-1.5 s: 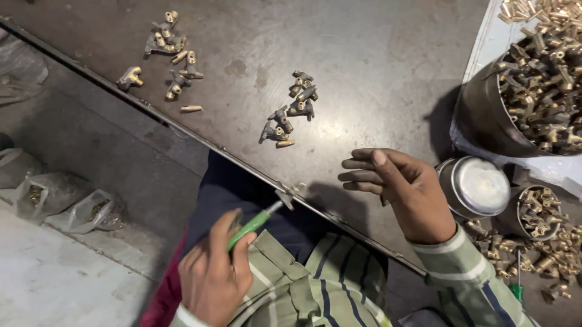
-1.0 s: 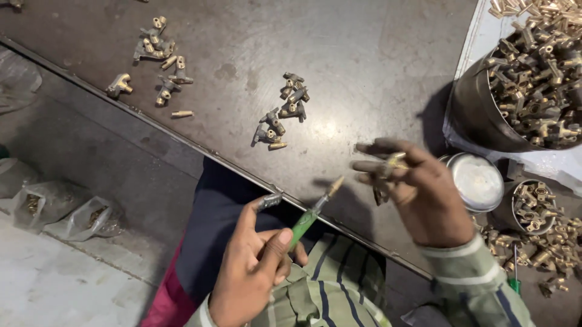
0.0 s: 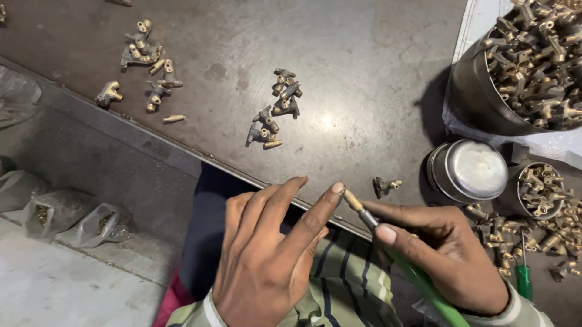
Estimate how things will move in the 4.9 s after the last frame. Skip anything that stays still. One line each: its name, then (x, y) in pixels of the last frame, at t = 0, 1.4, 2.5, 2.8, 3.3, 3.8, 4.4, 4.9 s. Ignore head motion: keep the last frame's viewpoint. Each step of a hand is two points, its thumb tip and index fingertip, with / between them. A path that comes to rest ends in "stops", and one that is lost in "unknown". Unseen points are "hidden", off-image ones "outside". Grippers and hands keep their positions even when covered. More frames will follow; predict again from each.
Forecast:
green-handled screwdriver tool: (411, 271) (298, 206) (302, 218) (317, 211) (318, 219) (313, 216) (311, 223) (308, 220)
brass valve body with dark flange: hidden (375, 156) (368, 180) (377, 173) (396, 154) (373, 180) (398, 163) (364, 189)
small tapered brass plug: (352, 200) (359, 164) hidden hidden (368, 173) (369, 176) (371, 180) hidden
left hand: (317, 237)/(337, 187) (272, 221)/(260, 205) (280, 230)/(273, 205) (308, 226)/(291, 193) (300, 228)/(289, 201) (296, 231)/(287, 212) (298, 231)/(277, 194) (279, 237)/(284, 216)
right hand: (383, 233)/(365, 209) (399, 152)/(379, 144) (383, 181)/(372, 169) (393, 171)/(379, 162) (407, 161)/(391, 155) (410, 174)/(377, 170) (429, 160)/(414, 147) (388, 181)/(372, 167)

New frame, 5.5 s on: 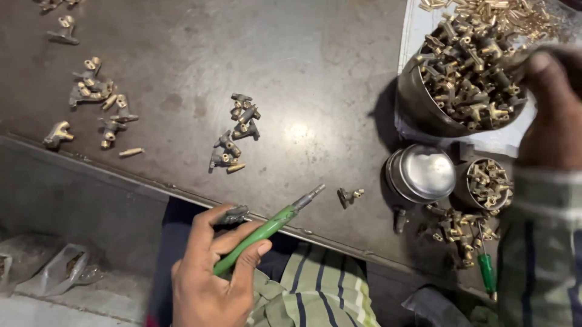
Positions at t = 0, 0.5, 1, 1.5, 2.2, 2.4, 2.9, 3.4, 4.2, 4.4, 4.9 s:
green-handled screwdriver tool: (267, 230) (223, 235) (199, 241) (238, 230) (257, 252) (242, 271) (266, 254) (254, 247) (247, 266) (253, 269) (257, 268)
brass valve body with dark flange: (247, 114) (247, 114) (246, 121) (309, 165) (285, 217) (274, 230) (314, 185) (306, 201) (279, 229) (293, 231) (298, 231)
left hand: (260, 241)/(231, 206) (217, 248)/(192, 226) (196, 255)/(168, 236) (233, 240)/(202, 214) (245, 264)/(230, 227) (237, 280)/(217, 253) (258, 264)/(248, 232) (248, 263)/(234, 236) (244, 275)/(223, 247) (251, 276)/(234, 248) (253, 276)/(236, 248)
right hand: (529, 69)/(529, 57) (391, 95)/(393, 87) (247, 132)/(267, 116) (329, 172)/(314, 151) (303, 215)/(288, 206) (315, 204)/(298, 193) (332, 178)/(320, 168) (326, 182)/(312, 177) (310, 224)/(301, 199) (306, 238)/(296, 215) (310, 240)/(302, 215)

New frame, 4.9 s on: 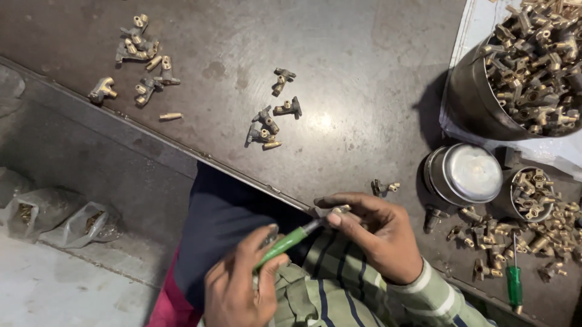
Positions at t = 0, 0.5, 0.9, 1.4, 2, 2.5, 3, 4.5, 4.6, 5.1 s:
green-handled screwdriver tool: (282, 245) (329, 249) (407, 275) (415, 281) (349, 220) (313, 217) (307, 215) (324, 232) (327, 229) (323, 236)
brass valve body with dark flange: (332, 213) hidden hidden hidden hidden (382, 172) (364, 180) (381, 182) (392, 189) (407, 166)
small tapered brass plug: hidden (365, 186) (353, 199) (357, 207) (357, 143) (370, 183) hidden hidden hidden (384, 188)
left hand: (277, 253)/(264, 223) (320, 254)/(307, 204) (315, 256)/(311, 197) (328, 255)/(343, 202) (341, 251)/(303, 188) (295, 230)/(285, 210) (286, 226)/(282, 199) (311, 229)/(305, 190) (311, 232)/(298, 195) (307, 235)/(310, 203)
right hand: (336, 225)/(330, 200) (350, 233)/(331, 220) (386, 241)/(370, 209) (389, 246)/(370, 218) (363, 198)/(350, 184) (409, 162)/(386, 152) (381, 184)/(366, 172) (391, 182)/(377, 166) (401, 190)/(381, 167) (409, 185)/(399, 167)

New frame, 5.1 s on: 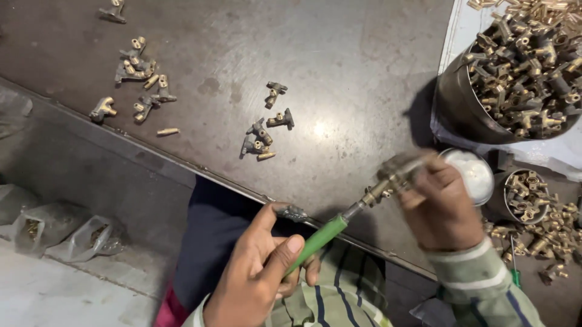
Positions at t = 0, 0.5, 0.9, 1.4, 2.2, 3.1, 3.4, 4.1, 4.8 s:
green-handled screwdriver tool: (317, 240) (308, 234) (308, 232) (299, 214) (233, 223) (281, 230) (244, 248) (321, 245) (399, 280)
brass valve body with dark flange: (400, 170) (384, 198) (371, 195) (558, 105) hidden hidden hidden hidden hidden
brass valve body with dark flange: (282, 120) (282, 120) (282, 120) (282, 120) (277, 123) (325, 190) (280, 209) hidden hidden
small tapered brass plug: hidden hidden hidden hidden hidden hidden hidden (355, 185) (344, 214)
left hand: (301, 239)/(306, 207) (302, 239)/(285, 205) (296, 237)/(284, 193) (285, 223)/(268, 189) (227, 238)/(206, 209) (277, 240)/(257, 203) (246, 255)/(228, 232) (312, 248)/(303, 206) (306, 251)/(325, 203)
right hand: (402, 188)/(392, 171) (409, 198)/(392, 191) (384, 198)/(375, 184) outside (286, 124)/(284, 109) (342, 185)/(341, 181) (348, 170)/(336, 168) (350, 221)/(330, 206) (374, 245)/(355, 221)

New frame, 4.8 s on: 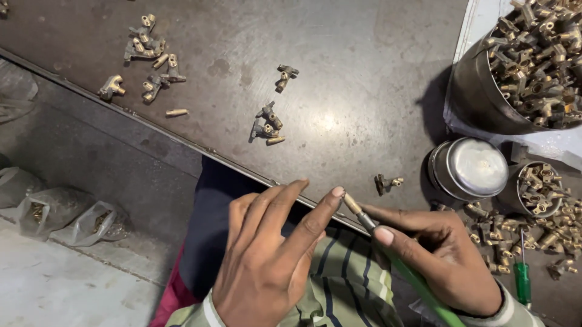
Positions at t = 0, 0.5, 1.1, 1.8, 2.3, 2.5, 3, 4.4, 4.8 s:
green-handled screwdriver tool: (407, 271) (412, 274) (352, 221) (324, 208) (316, 212) (302, 211) (307, 214) (315, 220) (301, 216)
brass valve body with dark flange: hidden hidden hidden (378, 172) (376, 182) (362, 182) (362, 187) (374, 173) (362, 180)
small tapered brass plug: (352, 203) (354, 203) (355, 143) hidden hidden hidden hidden hidden hidden
left hand: (315, 239)/(336, 189) (316, 241)/(347, 195) (335, 245)/(300, 186) (302, 223)/(311, 208) (288, 222)/(289, 204) (274, 223)/(277, 204) (272, 223)/(277, 201) (310, 225)/(298, 191) (294, 224)/(286, 190)
right hand: (382, 235)/(363, 211) (387, 234)/(363, 212) (359, 193)/(345, 182) (400, 162)/(384, 157) (393, 179)/(375, 157) (375, 184)/(360, 164) (382, 187)/(369, 176) (389, 177)/(371, 161) (376, 183)/(365, 174)

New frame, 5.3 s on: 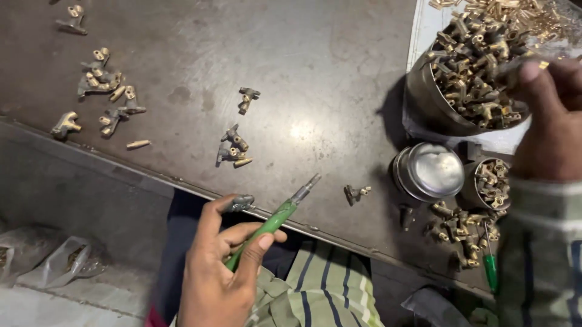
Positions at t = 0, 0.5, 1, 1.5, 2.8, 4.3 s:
green-handled screwdriver tool: (271, 224) (227, 232) (193, 245) (268, 205) (250, 240) (268, 265)
brass valve body with dark flange: (235, 137) (235, 137) (255, 135) (304, 174) (283, 168) (283, 168)
brass valve body with dark flange: (356, 193) (356, 193) (356, 193) (356, 193) hidden (307, 231)
left hand: (265, 232)/(241, 195) (225, 247)/(198, 215) (192, 256)/(160, 229) (249, 238)/(251, 199) (238, 253)/(222, 221) (256, 268)/(245, 240)
right hand: (515, 75)/(516, 68) (331, 136)/(329, 132) (270, 135)/(266, 129) (323, 169)/(312, 155) (322, 176)/(316, 153) (318, 227)/(310, 222)

